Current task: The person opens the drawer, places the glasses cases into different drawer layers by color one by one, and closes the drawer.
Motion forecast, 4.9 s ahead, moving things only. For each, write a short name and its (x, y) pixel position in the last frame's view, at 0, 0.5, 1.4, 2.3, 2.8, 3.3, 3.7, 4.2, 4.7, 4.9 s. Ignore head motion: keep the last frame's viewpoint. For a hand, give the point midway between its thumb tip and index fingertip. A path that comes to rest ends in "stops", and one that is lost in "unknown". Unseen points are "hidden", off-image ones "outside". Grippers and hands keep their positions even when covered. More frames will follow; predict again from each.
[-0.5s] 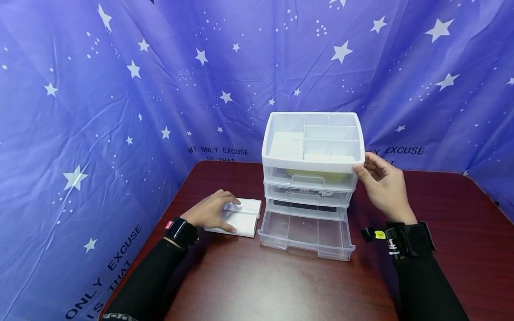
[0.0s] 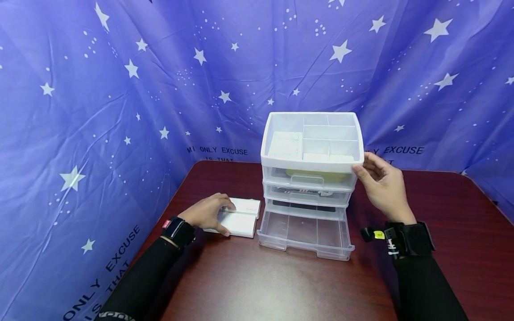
white rectangular case: (229, 225) (229, 225) (229, 224) (234, 216) (240, 209) (257, 206) (273, 207) (289, 210) (299, 217) (299, 220)
left hand: (239, 225) (242, 227) (240, 228) (242, 219) (247, 213) (264, 210) (280, 211) (296, 212) (306, 219) (307, 222)

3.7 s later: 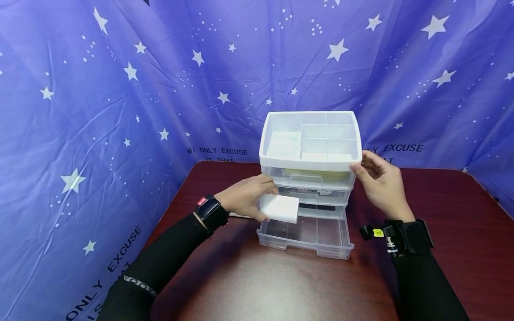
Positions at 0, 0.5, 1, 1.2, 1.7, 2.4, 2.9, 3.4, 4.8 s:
white rectangular case: (271, 207) (286, 210) (297, 216) (297, 218) (298, 223) (296, 228) (295, 229) hidden (295, 218)
left hand: (279, 210) (295, 211) (305, 218) (306, 221) (307, 225) (305, 231) (298, 231) unknown

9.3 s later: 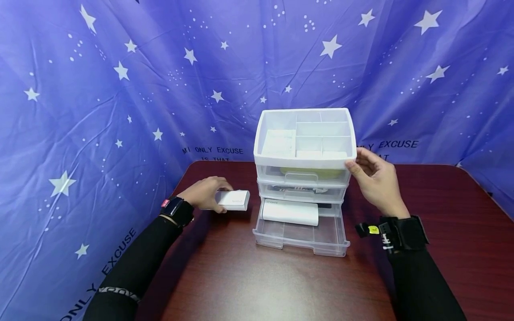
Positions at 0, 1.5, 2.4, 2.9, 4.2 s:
white rectangular case: (225, 199) (272, 200) (296, 210) (302, 219) (304, 226)
left hand: (236, 203) (279, 204) (304, 215) (311, 223) (320, 233)

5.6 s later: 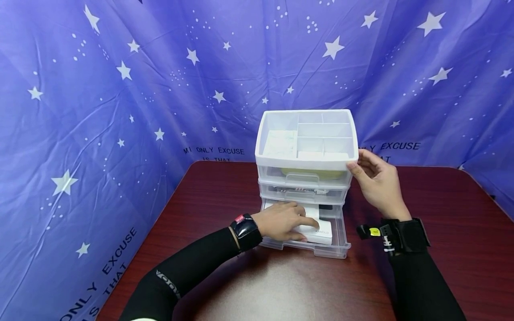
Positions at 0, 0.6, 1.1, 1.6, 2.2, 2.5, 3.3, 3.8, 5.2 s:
white rectangular case: (304, 229) (297, 228) (292, 228) (292, 228) (288, 222) stops
left hand: (319, 236) (313, 236) (309, 236) (311, 235) (315, 236) (315, 240) (315, 241) (312, 245) (310, 241)

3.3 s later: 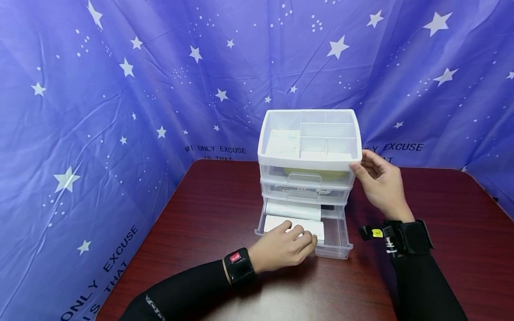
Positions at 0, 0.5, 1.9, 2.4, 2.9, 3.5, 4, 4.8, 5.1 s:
clear plastic drawer: (304, 230) (304, 230) (303, 224) (302, 220) (303, 215) (303, 210) (303, 208) stops
left hand: (317, 241) (314, 246) (312, 241) (312, 233) (313, 226) (315, 217) (315, 212) (315, 207) (314, 207)

